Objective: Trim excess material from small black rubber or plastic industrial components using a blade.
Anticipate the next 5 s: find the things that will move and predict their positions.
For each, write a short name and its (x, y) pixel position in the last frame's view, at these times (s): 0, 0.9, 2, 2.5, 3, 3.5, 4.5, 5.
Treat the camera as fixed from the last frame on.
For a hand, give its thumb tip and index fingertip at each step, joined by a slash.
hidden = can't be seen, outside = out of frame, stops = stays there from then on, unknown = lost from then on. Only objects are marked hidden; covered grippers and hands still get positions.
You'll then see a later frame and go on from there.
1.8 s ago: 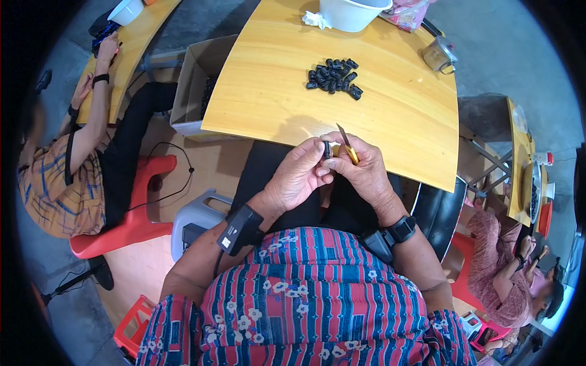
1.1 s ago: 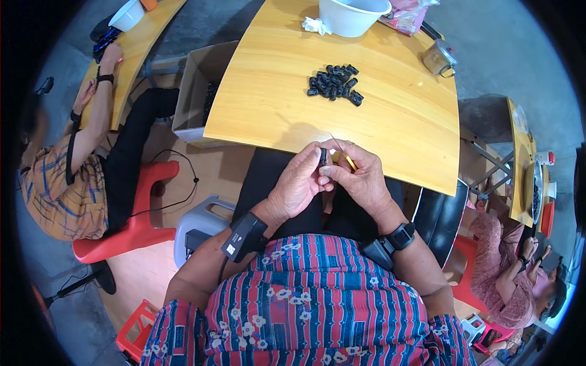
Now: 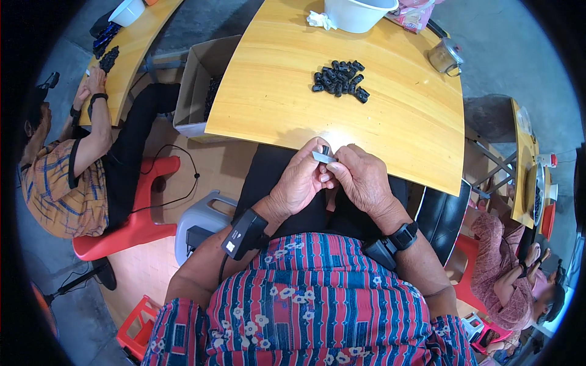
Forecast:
yellow utility knife: (333, 161) (344, 145) (336, 162) (335, 154) (348, 163) (339, 170) (355, 153) (357, 153)
left hand: (317, 148)/(328, 157) (319, 143)/(330, 153) (325, 154)/(328, 158) (320, 147)/(326, 155) (318, 144)/(329, 153) (323, 149)/(326, 155) (321, 146)/(336, 148) (324, 148)/(336, 146)
right hand: (328, 165)/(339, 164) (344, 148)/(343, 157) (331, 164)/(340, 165) (332, 156)/(340, 161) (330, 163)/(330, 145) (332, 166)/(325, 152) (335, 157)/(335, 142) (343, 157)/(339, 143)

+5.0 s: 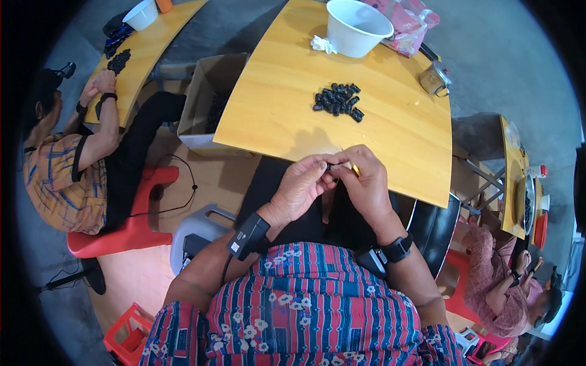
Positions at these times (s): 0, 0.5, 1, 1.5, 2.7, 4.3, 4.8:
yellow utility knife: (353, 167) (354, 162) (353, 157) (352, 155) (333, 172) (356, 169) (337, 185)
small black rubber part: (330, 167) (334, 170) (334, 175) (334, 173) (326, 162) (323, 161) (323, 157)
left hand: (323, 162)/(334, 161) (328, 172)/(329, 166) (328, 167)/(334, 165) (329, 166)/(336, 174) (318, 160)/(326, 166) (317, 155)/(325, 161) (313, 158)/(325, 155)
right hand: (340, 170)/(337, 158) (340, 165)/(334, 162) (336, 163)/(333, 163) (337, 162)/(334, 163) (326, 176)/(338, 174) (342, 165)/(339, 159) (331, 184)/(325, 161)

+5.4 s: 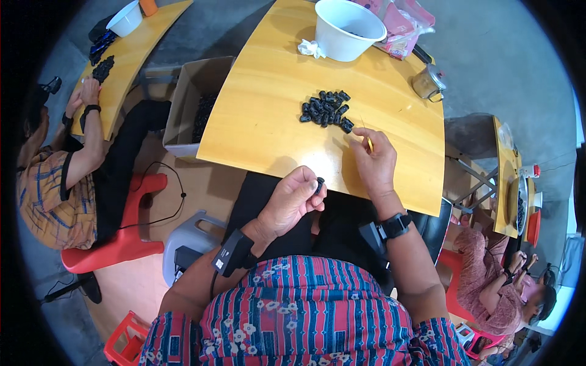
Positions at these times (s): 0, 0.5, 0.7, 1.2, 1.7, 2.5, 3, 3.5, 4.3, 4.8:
yellow utility knife: (368, 140) (358, 134) (356, 140) (361, 154) (348, 170) (344, 173) (342, 186) (341, 184) (338, 181) (333, 181)
small black rubber part: (345, 127) (346, 133) (348, 139) (344, 158) (323, 181) (319, 181) (317, 180) (317, 178) (323, 185) (317, 184)
left hand: (313, 181)/(316, 182) (309, 174)/(317, 178) (311, 173)/(317, 180) (313, 179)/(320, 176) (316, 178)/(322, 171) (316, 179)/(319, 178) (310, 175)/(313, 177) (315, 176)/(314, 180) (315, 176)/(329, 179) (310, 175)/(327, 175)
right hand: (354, 141)/(357, 134) (348, 137)/(352, 133) (350, 144)/(354, 138) (346, 159)/(346, 157) (331, 179)/(331, 170) (329, 178)/(324, 171) (321, 187)/(319, 172) (322, 190)/(322, 170) (318, 194)/(314, 173) (314, 192)/(314, 170)

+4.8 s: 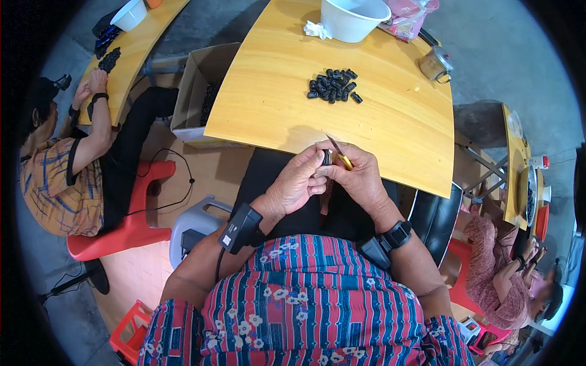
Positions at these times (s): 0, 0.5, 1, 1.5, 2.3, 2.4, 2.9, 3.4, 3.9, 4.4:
yellow utility knife: (342, 157) (325, 164) (328, 161) (328, 160) (324, 157) (326, 153) (355, 166) (333, 175) (330, 165) (330, 161)
small black rubber part: (326, 157) (318, 151) stops
left hand: (319, 150)/(336, 151) (312, 149)/(318, 156) (314, 147)/(318, 155) (312, 150)/(318, 155) (310, 152)/(319, 154) (311, 146)/(326, 148) (312, 146)/(321, 154) (305, 146)/(322, 148) (307, 146)/(315, 155) (312, 148)/(320, 156)
right hand: (324, 168)/(323, 146) (323, 167)/(333, 167) (322, 164)/(333, 163) (322, 164)/(332, 164) (320, 162)/(331, 162) (323, 157)/(332, 160) (334, 164)/(335, 154) (327, 178)/(320, 151) (322, 171)/(333, 166) (322, 166)/(334, 161)

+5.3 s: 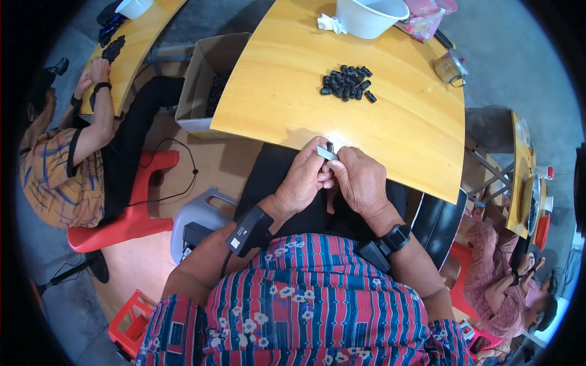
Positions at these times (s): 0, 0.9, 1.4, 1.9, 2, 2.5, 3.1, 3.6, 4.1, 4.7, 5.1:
yellow utility knife: (337, 158) (335, 153) (363, 153) (361, 160) (368, 160) (366, 162) (361, 160) (350, 157) (333, 159) stops
small black rubber part: (330, 148) (329, 144) (334, 155) (338, 163) (342, 156) (339, 155) (338, 159) (324, 152) stops
left hand: (324, 148)/(330, 154) (323, 144)/(332, 148) (328, 146)/(335, 160) (330, 150)/(343, 173) (325, 146)/(338, 165) (330, 150)/(339, 150) (331, 151)/(347, 155) (317, 140)/(326, 154) stops
right hand: (331, 163)/(341, 162) (331, 155)/(341, 157) (350, 154)/(345, 155) (344, 167)/(343, 158) (347, 164)/(350, 157) (341, 165)/(352, 161) (338, 170)/(342, 148) (350, 161)/(347, 162) (326, 167)/(340, 164) (327, 163)/(339, 162) unknown

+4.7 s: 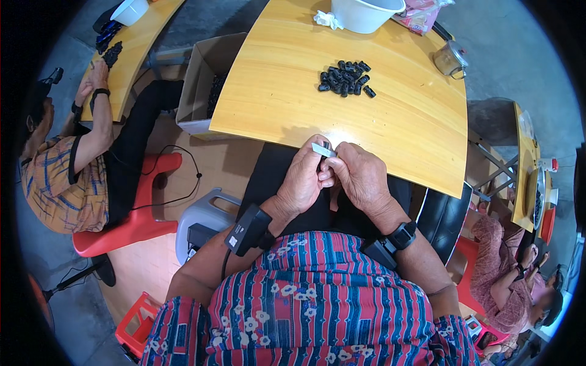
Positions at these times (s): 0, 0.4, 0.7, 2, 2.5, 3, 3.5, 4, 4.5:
yellow utility knife: (334, 156) (334, 156) (334, 156) (351, 169) (338, 161) (338, 157) (340, 165) (336, 169) (387, 103)

